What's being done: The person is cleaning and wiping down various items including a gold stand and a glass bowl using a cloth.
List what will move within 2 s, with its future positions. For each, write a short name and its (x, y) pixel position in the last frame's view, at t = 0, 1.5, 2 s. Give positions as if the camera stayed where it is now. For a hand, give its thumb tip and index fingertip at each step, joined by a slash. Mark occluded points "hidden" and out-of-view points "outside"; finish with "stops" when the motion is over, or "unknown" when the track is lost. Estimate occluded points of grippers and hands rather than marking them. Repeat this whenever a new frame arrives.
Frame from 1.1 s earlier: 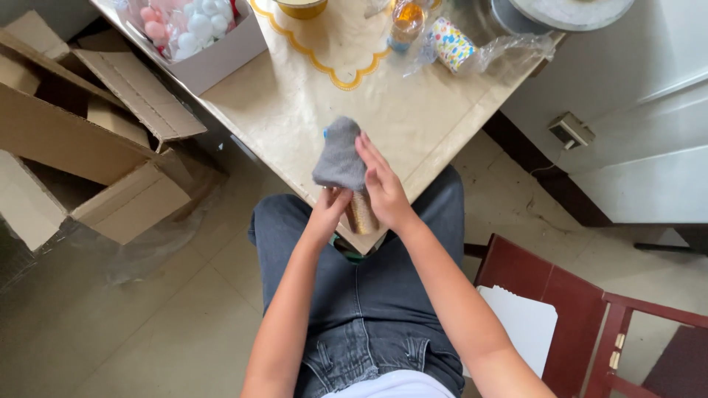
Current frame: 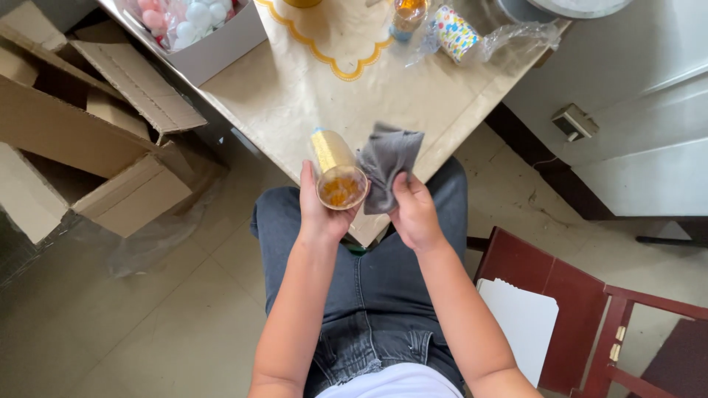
gray cloth: (388, 165) (354, 161) (329, 154)
gold glass stand: (337, 171) (360, 144) (340, 136)
left hand: (304, 163)/(343, 154) (377, 174)/(362, 134) (362, 162)/(337, 127)
right hand: (397, 178)/(379, 167) (345, 186)/(362, 164) (324, 178)/(343, 152)

